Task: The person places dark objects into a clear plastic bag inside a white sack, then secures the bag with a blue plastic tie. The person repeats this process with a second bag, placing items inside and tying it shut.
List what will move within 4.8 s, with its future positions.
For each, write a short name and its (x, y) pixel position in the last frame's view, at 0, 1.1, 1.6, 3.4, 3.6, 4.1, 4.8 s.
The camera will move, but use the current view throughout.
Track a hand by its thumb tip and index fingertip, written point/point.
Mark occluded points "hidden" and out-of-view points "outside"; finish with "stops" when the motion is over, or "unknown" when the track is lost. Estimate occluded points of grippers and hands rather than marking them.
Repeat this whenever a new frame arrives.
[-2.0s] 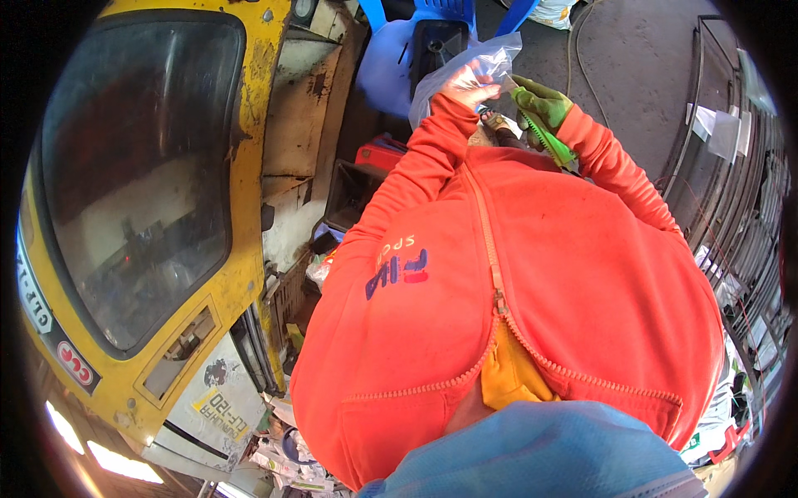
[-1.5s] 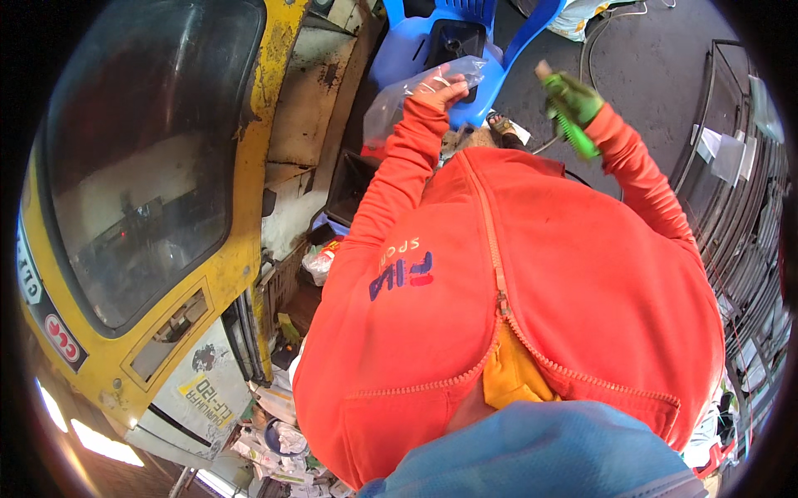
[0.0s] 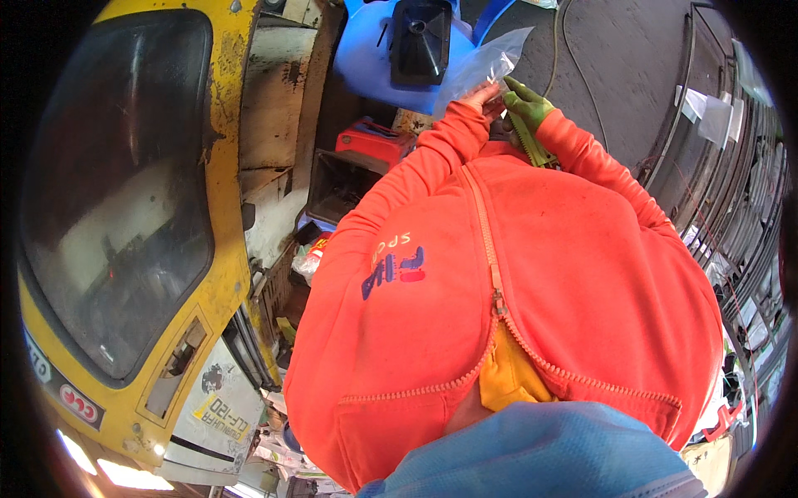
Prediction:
clear plastic bag: (484, 65) (426, 73) (350, 121) (390, 125) (387, 137) (373, 147) (405, 135)
green utility knife: (526, 134) (569, 87) (320, 196) (271, 275) stops
green work glove: (527, 105) (567, 66) (360, 141) (407, 85) (431, 69) (419, 55) (412, 57)
left hand: (491, 86)/(493, 83) (443, 106)/(445, 107) (405, 159)/(409, 155) (368, 136)/(358, 120) (302, 141)/(319, 132) (290, 165)/(257, 174) (347, 101)/(337, 103)
right hand: (505, 97)/(502, 79) (546, 51)/(536, 59) (338, 153)/(332, 150) (377, 117)/(379, 116) (415, 100)/(408, 101) (397, 77)/(385, 85) (369, 94)/(352, 80)

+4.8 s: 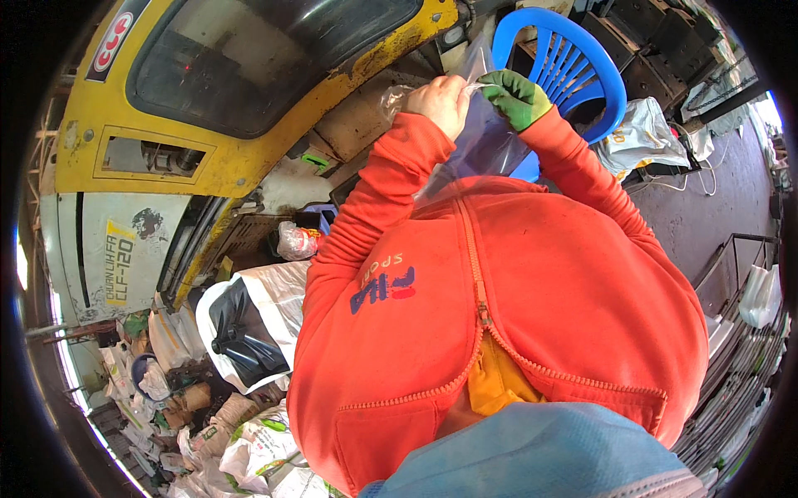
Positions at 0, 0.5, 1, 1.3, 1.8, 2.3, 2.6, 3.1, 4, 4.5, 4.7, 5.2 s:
clear plastic bag: (480, 137) (470, 126) (454, 122) (445, 119) (426, 118) (451, 123) (453, 124) (451, 142) (428, 125) (468, 120) (482, 118) (455, 131)
green work glove: (516, 97) (536, 80) (532, 67) (493, 72) (475, 80) (491, 78) (495, 88) (487, 91) (580, 71) (516, 64) (540, 61) (512, 105)
left hand: (469, 93)/(461, 92) (419, 98)/(406, 103) (395, 92)/(391, 91) (409, 87)/(404, 80) (413, 90)/(385, 50) (416, 71)/(416, 70) (424, 70)/(419, 67) (451, 108)/(438, 113) (318, 158)/(315, 173) (428, 124)/(421, 89) (442, 95)/(439, 92) (461, 98)/(449, 102)
right hand: (484, 97)/(479, 88) (508, 73)/(511, 70) (501, 69)/(489, 53) (463, 69)/(459, 48) (450, 85)/(440, 77) (460, 74)/(455, 68) (463, 88)/(454, 74) (454, 112)/(450, 101) (549, 72)/(557, 74) (493, 68)/(489, 57) (518, 58)/(515, 51) (482, 110)/(477, 79)

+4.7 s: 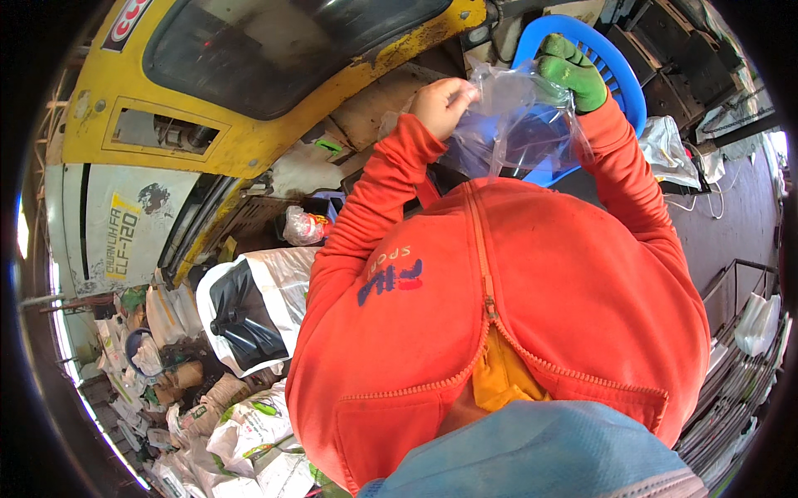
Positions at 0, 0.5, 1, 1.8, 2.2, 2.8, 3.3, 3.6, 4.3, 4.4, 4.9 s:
clear plastic bag: (509, 122) (482, 132) (465, 122) (439, 153) (455, 151) (446, 136) (447, 141) (442, 149) (380, 238) (328, 258) (184, 317)
green work glove: (572, 72) (541, 113) (558, 114) (517, 167) (544, 168) (517, 134) (481, 162) (496, 156) hidden hidden hidden
left hand: (469, 94)/(467, 91) (491, 100)/(478, 102) (401, 104)/(406, 126) (493, 179)/(488, 173) (507, 179)/(493, 178) (497, 143)/(488, 148) (454, 154)/(452, 169) (492, 145)/(479, 155) (366, 244)/(360, 242) (307, 276)/(302, 274) (169, 353)/(164, 352)
right hand: (551, 67)/(549, 59) (511, 114)/(509, 82) (529, 99)/(515, 105) (509, 149)/(471, 156) unknown

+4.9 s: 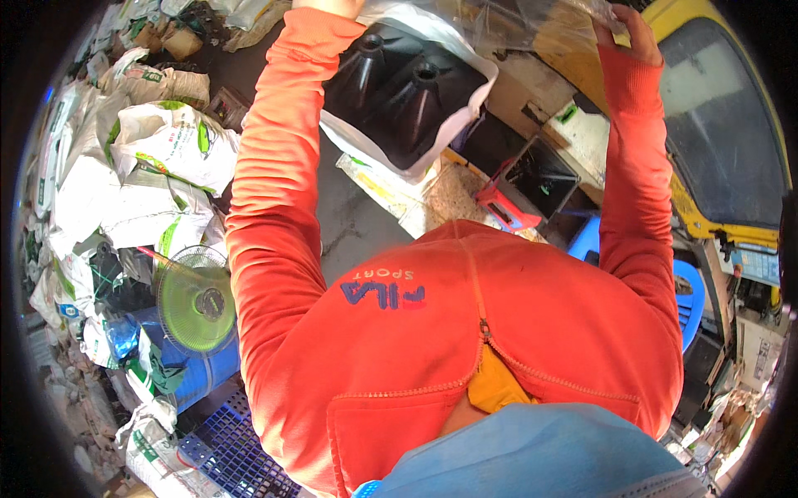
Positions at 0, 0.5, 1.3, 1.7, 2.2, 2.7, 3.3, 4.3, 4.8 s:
clear plastic bag: (499, 22) (399, 54) (398, 86) (404, 83) (403, 71) (399, 85) (397, 89) (385, 93) (388, 80)
left hand: outside (320, 60)/(327, 56) (357, 47)/(358, 46) (353, 52)/(356, 44) (344, 53)/(344, 53) (344, 49)/(345, 41) (372, 116)/(344, 70) (361, 134)/(335, 80) (359, 130)/(336, 76)
right hand: (596, 19)/(606, 15) (450, 127)/(447, 119) (444, 127)/(444, 114) (482, 103)/(490, 88) (463, 81)/(467, 80) (475, 133)/(477, 134) (451, 45)/(456, 41) (389, 36)/(386, 28) (427, 33)/(428, 24)

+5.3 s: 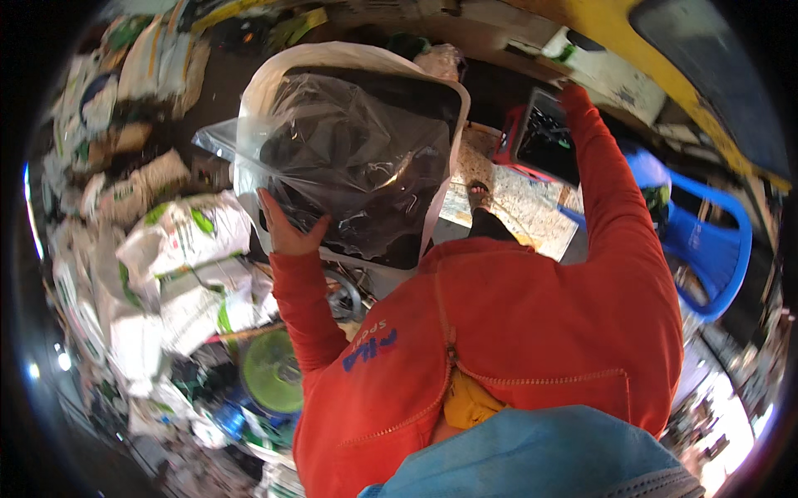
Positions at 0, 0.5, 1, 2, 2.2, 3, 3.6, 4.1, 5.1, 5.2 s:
clear plastic bag: (343, 149) (346, 169) stops
green utility knife: (565, 52) hidden hidden (244, 422) (243, 423) (283, 482) (317, 463) (322, 449) (359, 466) (354, 462)
blue plastic string: hidden hidden hidden hidden hidden (299, 457) (347, 455) (411, 466) (392, 466) (391, 466)
left hand: (323, 220)/(261, 190) (305, 265)/(251, 286) (354, 369)/(323, 367) (387, 404)/(389, 411) (411, 385)/(417, 390) (329, 465)/(322, 458) (354, 474)/(353, 468) (433, 461)/(436, 454) (359, 476)/(361, 471) (362, 476)/(364, 471)
right hand: (554, 96)/(558, 92) (499, 31)/(504, 28) (413, 123)/(422, 122) (244, 423)/(245, 419) (245, 424)/(244, 421) (314, 454)/(320, 454) (329, 431)/(335, 431) (308, 445)/(314, 435) (356, 448)/(361, 440) (346, 447)/(353, 439)

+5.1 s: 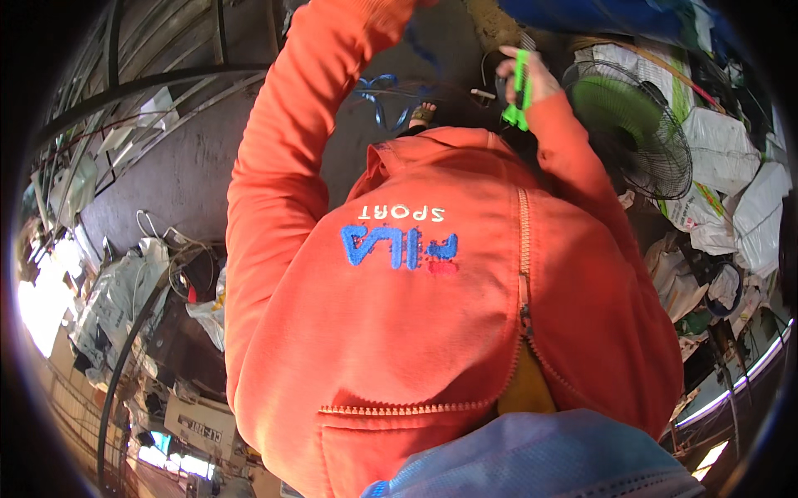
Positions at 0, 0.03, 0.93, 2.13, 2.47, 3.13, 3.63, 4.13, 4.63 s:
green utility knife: (517, 90) (536, 93) hidden (749, 275) (625, 283) (412, 389) (404, 380) (421, 373) (438, 433)
blue plastic string: (389, 85) (392, 82) (687, 86) (666, 131) (603, 154) (467, 370) (455, 378) (454, 377) hidden
right hand: (512, 54)/(495, 53) (542, 55)/(517, 52) (694, 113)/(729, 91) (737, 244)/(752, 240) (589, 221)/(613, 214) (415, 384)/(419, 381) (405, 378)/(404, 374) (422, 367)/(424, 366) (451, 414)/(462, 419)

